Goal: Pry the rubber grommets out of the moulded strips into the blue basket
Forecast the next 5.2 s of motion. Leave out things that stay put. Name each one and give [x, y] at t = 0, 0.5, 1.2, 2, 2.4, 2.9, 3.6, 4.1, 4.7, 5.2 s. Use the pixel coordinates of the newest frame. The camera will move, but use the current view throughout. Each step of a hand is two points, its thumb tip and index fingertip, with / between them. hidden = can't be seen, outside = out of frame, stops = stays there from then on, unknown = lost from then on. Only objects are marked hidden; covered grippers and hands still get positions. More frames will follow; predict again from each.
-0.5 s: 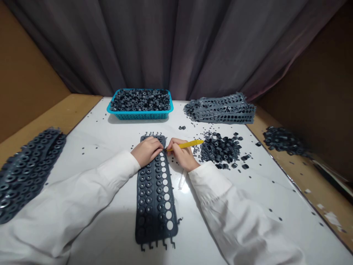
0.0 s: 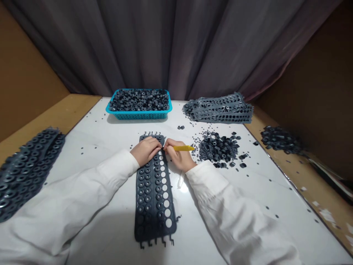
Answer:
yellow pry tool: [180, 148] [182, 146] [184, 143] [177, 139] [187, 138] [183, 139] [175, 133] [176, 133] [181, 134] [178, 135]
black rubber grommet: hidden hidden hidden hidden hidden hidden hidden hidden [156, 139] [149, 132]
left hand: [160, 148]/[161, 150] [159, 148]/[160, 149] [161, 149]/[162, 148] [160, 145]/[160, 147] [161, 147]/[161, 148] [160, 148]/[161, 146] [160, 148]/[161, 147] [158, 136]/[156, 136] [157, 136]/[159, 138] [154, 124]/[154, 128]
right hand: [169, 147]/[166, 152] [170, 146]/[166, 150] [171, 144]/[168, 150] [170, 141]/[169, 149] [172, 140]/[171, 145] [170, 143]/[171, 146] [166, 140]/[167, 145] [166, 140]/[167, 145] [169, 138]/[170, 142] [168, 139]/[168, 142]

